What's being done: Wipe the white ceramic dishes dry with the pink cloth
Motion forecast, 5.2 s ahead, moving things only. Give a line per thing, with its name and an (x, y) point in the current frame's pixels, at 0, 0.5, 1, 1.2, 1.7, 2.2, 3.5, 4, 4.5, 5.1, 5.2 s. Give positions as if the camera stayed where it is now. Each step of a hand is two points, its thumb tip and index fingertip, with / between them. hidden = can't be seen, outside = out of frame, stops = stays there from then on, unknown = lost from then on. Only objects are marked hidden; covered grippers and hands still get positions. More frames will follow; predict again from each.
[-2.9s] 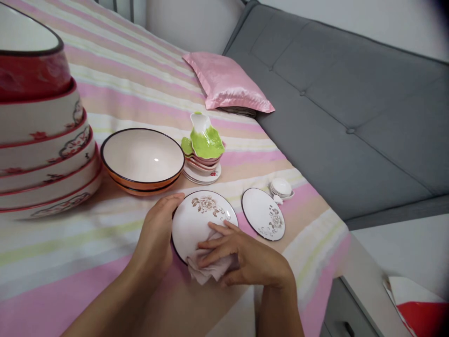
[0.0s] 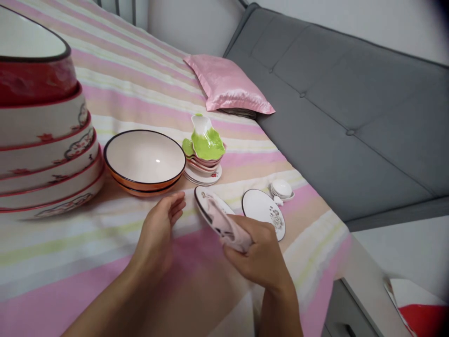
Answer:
white floral plate with dark rim: (219, 213) (253, 203) (211, 243) (208, 244) (205, 247) stops
pink cloth: (230, 229) (296, 199) (255, 200) (241, 201) (212, 215) (196, 225) (231, 234) (220, 264) (233, 241) (193, 221) (191, 225)
left hand: (177, 199)/(185, 194) (179, 198)/(186, 194) (189, 197)/(194, 197) (191, 198)/(195, 198) (189, 199)/(193, 198) stops
right hand: (229, 243)/(218, 221) (282, 203)/(281, 196) unknown

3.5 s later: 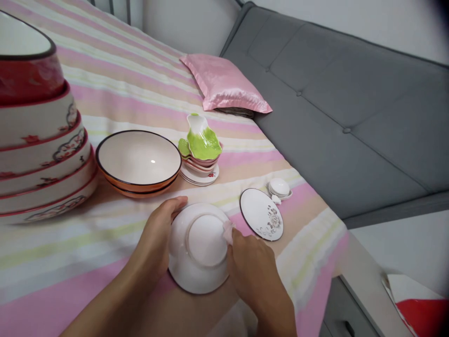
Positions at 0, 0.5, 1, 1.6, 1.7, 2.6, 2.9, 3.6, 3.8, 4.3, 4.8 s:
pink cloth: (228, 234) (217, 265) (229, 241) (189, 222) (187, 226) (206, 290) (245, 259) (208, 231) (204, 245) (226, 242) (193, 227)
right hand: (237, 243)/(231, 237) (230, 277)/(221, 266) (229, 238)/(220, 215) (183, 235)/(180, 215) (178, 242)/(175, 220) (221, 291)/(192, 317) (234, 258)/(223, 255) (204, 258)/(190, 223) (210, 274)/(185, 248) (238, 247)/(211, 238) (206, 239)/(180, 230)

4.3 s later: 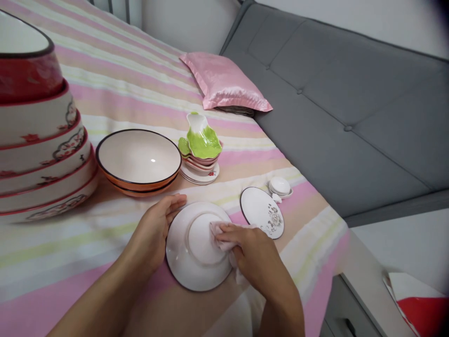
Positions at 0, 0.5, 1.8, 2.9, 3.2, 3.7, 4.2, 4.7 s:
pink cloth: (226, 241) (194, 225) (224, 257) (186, 217) (185, 235) (183, 266) (208, 276) (223, 220)
right hand: (238, 246)/(211, 237) (206, 237)/(180, 228) (221, 242)/(228, 243) (180, 244)/(176, 224) (183, 263)/(169, 269) (199, 283)/(171, 305) (228, 275)/(202, 294) (223, 225)/(216, 208)

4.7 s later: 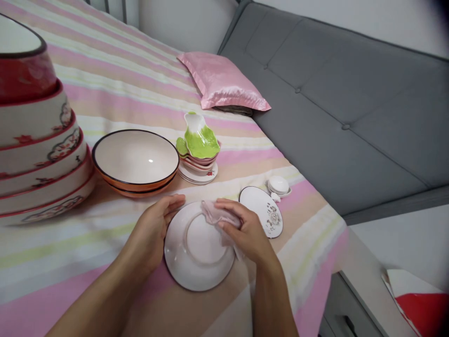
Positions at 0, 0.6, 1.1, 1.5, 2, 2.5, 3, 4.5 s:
pink cloth: (221, 220) (217, 216) (224, 240) (218, 259) (201, 263) (175, 314) (215, 238) (195, 228)
right hand: (221, 225)/(214, 208) (217, 228)/(212, 202) (219, 241)/(228, 221) (203, 274)/(215, 236) (191, 291)/(176, 249) outside/(169, 298) (204, 227)/(215, 198) (190, 230)/(191, 206)

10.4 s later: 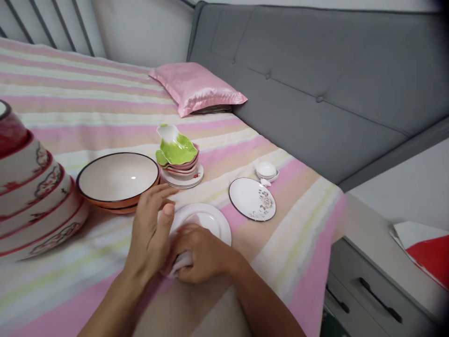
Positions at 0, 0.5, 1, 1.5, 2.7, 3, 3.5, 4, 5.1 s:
white floral plate with dark rim: (198, 236) (197, 238) (194, 235) (194, 244) (178, 217) (191, 217) (213, 203) (209, 207) (206, 206)
pink cloth: (181, 257) (199, 272) (231, 238) (232, 242) (170, 191) (203, 193) (241, 184) hidden (219, 193)
left hand: (168, 205)/(179, 192) (179, 202)/(184, 201) (188, 204)/(180, 213) (211, 237)/(202, 225) (190, 224)/(186, 229) (201, 224)/(202, 221) (204, 221)/(203, 220) (204, 221)/(204, 222) (198, 219)/(201, 214)
right hand: (178, 269)/(167, 275) (199, 281)/(190, 288) (239, 229)/(235, 217) (235, 232)/(233, 219) (182, 196)/(167, 185) (196, 190)/(194, 190) (255, 166)/(241, 171) unknown

